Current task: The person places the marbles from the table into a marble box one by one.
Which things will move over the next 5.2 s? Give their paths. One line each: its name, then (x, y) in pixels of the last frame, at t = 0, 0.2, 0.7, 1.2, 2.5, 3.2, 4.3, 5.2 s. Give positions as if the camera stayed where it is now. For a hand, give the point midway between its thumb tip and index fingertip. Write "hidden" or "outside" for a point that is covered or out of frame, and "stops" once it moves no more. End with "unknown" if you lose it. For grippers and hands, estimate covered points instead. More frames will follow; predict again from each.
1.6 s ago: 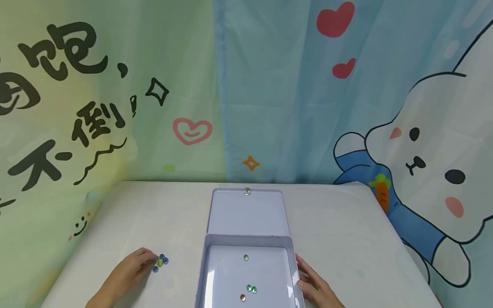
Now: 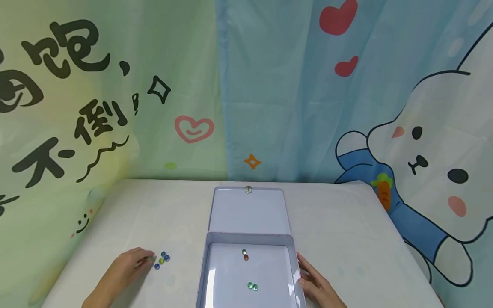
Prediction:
clear pale green marble: (151, 258) (153, 253) (174, 251) (209, 256) (262, 262) (275, 268) (274, 268) (267, 290)
left hand: (162, 256) (164, 251) (184, 249) (216, 255) (266, 260) (279, 265) (280, 264) (246, 233)

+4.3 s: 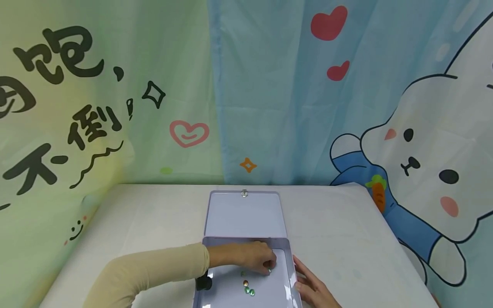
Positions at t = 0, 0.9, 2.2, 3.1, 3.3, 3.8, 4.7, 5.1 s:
clear pale green marble: (270, 271) (260, 293) stops
dark blue marble: hidden hidden (153, 271) (152, 273) (149, 274) (146, 271) (181, 255) (198, 245)
left hand: (276, 268) (242, 237) (163, 271) (162, 271) (159, 272) (157, 270) (188, 253) (205, 245)

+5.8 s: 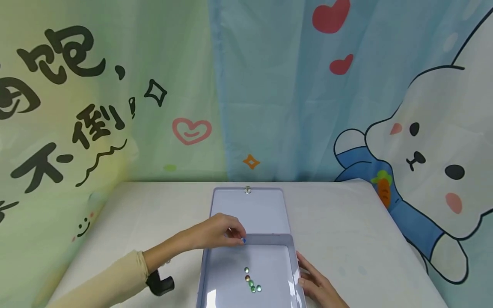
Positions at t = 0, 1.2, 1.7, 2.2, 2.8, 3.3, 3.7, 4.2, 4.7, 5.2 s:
dark blue marble: (243, 240) (274, 267) (275, 269) (269, 276) (255, 291) stops
left hand: (249, 239) (281, 264) (281, 266) (282, 264) (255, 243) (200, 241) (171, 248) (169, 247) (175, 250) (173, 253)

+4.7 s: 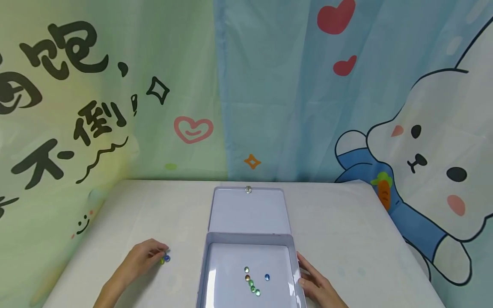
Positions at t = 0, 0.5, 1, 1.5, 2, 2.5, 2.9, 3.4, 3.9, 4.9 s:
light blue marble: (165, 253) (164, 254) (164, 255) (163, 255) (168, 247) (191, 246) (219, 251) (247, 252) (266, 262) (276, 273)
left hand: (176, 249) (173, 252) (173, 251) (172, 252) (177, 244) (199, 243) (227, 248) (253, 250) (273, 258) (281, 269)

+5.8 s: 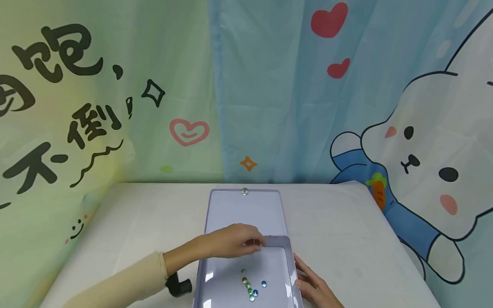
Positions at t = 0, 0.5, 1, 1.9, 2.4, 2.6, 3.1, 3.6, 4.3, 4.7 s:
yellow-green marble: (156, 267) (156, 267) (157, 266) (157, 264) (161, 260) (171, 258) (199, 251) (233, 257) (266, 266) (272, 271)
left hand: (267, 246) (197, 236) (168, 255) (169, 263) (172, 257) (178, 253) (207, 251) (241, 255) (272, 264) (278, 268)

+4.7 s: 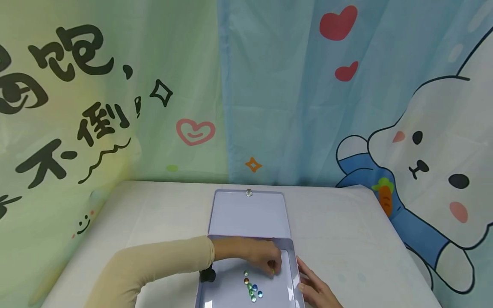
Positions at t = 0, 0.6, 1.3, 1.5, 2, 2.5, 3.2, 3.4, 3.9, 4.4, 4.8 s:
yellow-green marble: (274, 273) (279, 276) (267, 284) stops
dark blue marble: (166, 260) (166, 260) (166, 260) (166, 260) (166, 260) (166, 260) (166, 259) (166, 259) (165, 261) (166, 258) (174, 254)
left hand: (280, 271) (284, 274) (283, 261) (267, 251) (193, 227) (177, 250) (179, 256) (178, 258) (178, 260) (178, 256) (184, 253)

